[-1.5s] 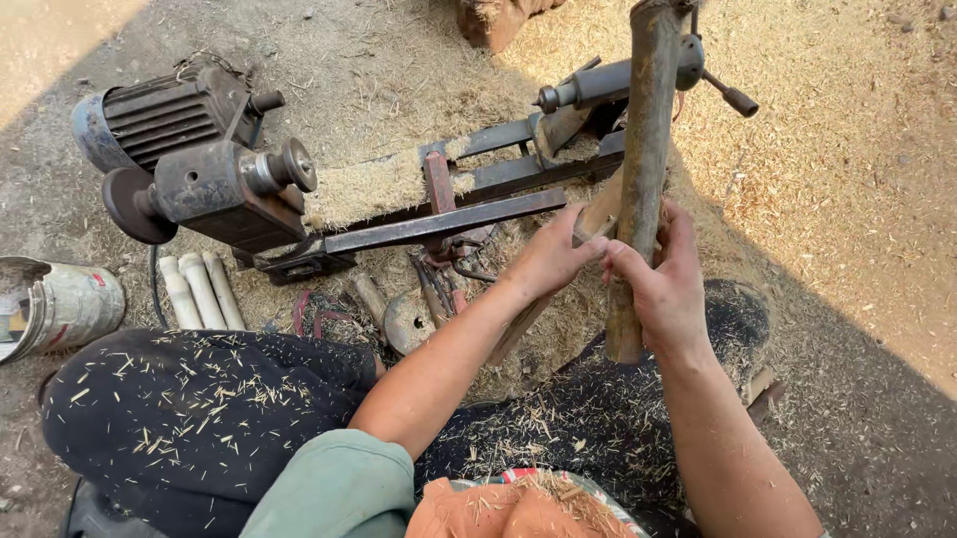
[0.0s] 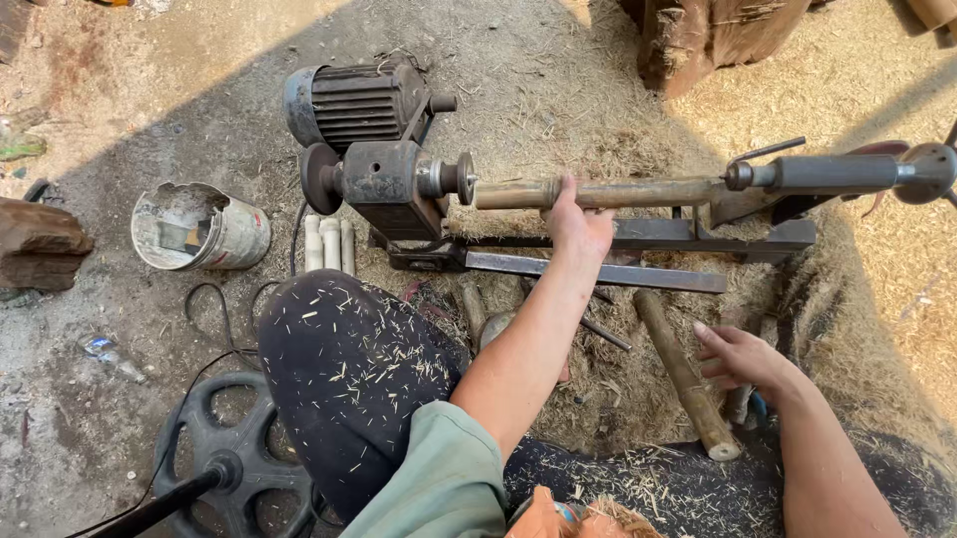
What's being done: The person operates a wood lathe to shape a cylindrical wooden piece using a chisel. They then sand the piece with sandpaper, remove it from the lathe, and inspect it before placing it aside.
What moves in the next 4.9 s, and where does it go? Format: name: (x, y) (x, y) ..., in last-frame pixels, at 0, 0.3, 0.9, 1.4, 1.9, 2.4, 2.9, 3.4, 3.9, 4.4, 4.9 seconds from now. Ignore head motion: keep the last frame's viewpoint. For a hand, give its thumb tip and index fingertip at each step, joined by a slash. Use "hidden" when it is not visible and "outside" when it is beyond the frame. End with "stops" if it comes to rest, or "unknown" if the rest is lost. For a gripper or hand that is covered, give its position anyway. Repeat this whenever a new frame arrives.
rough wooden rod: (598, 194) (590, 190) (566, 202) (569, 199) (571, 199) (568, 192) stops
darker rough wooden rod: (683, 374) (704, 357) (656, 355) (648, 351) (640, 354) (629, 350) (661, 352) stops
metal tailstock handwheel with spoke handles: (927, 172) (927, 172) (927, 172) (927, 172) (927, 172) (927, 172) (927, 172) (927, 174) (938, 179) (899, 194) hidden
left hand: (561, 175)/(563, 178) (567, 172)/(559, 172) (568, 187)/(544, 183) (573, 184)/(542, 183) (569, 185)/(544, 180) (553, 174)/(553, 172) (548, 172)/(556, 166) (543, 173)/(548, 166) (543, 164)/(548, 163) stops
right hand: (697, 327)/(709, 332) (689, 334)/(686, 348) (666, 358)/(670, 369) (650, 347)/(660, 343) (644, 336)/(654, 327) (652, 321)/(666, 316) (870, 214)/(832, 225) outside/(930, 192) outside/(917, 205) (918, 197)/(891, 204) unknown

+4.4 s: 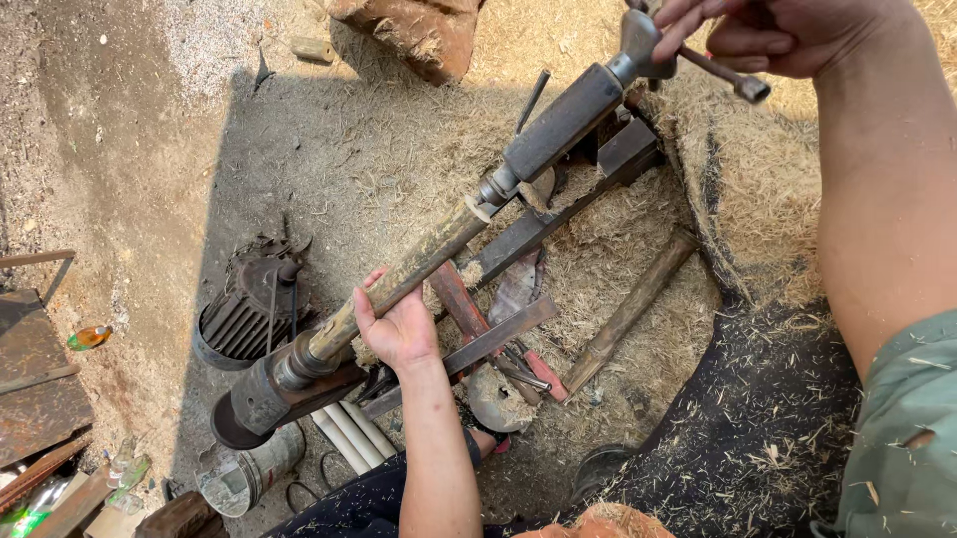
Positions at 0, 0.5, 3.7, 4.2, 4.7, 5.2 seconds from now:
metal tailstock handwheel with spoke handles: (648, 42) hidden (650, 51) (648, 52) (646, 54) (636, 58)

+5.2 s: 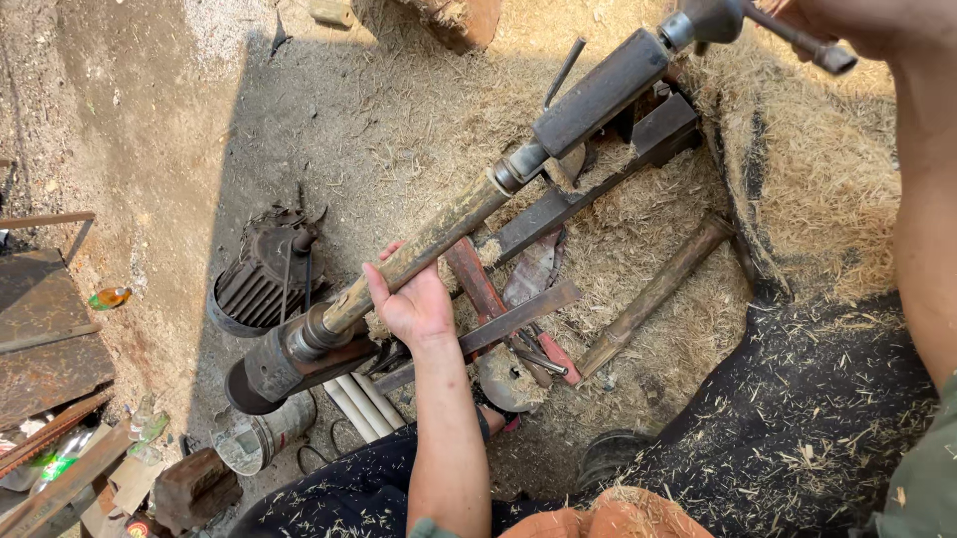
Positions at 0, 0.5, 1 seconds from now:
metal tailstock handwheel with spoke handles: (713, 15) (721, 10) outside
left hand: (364, 264)/(378, 257) (362, 267)/(385, 243) (599, 276)/(601, 236)
right hand: outside/(760, 29) outside/(767, 9) outside

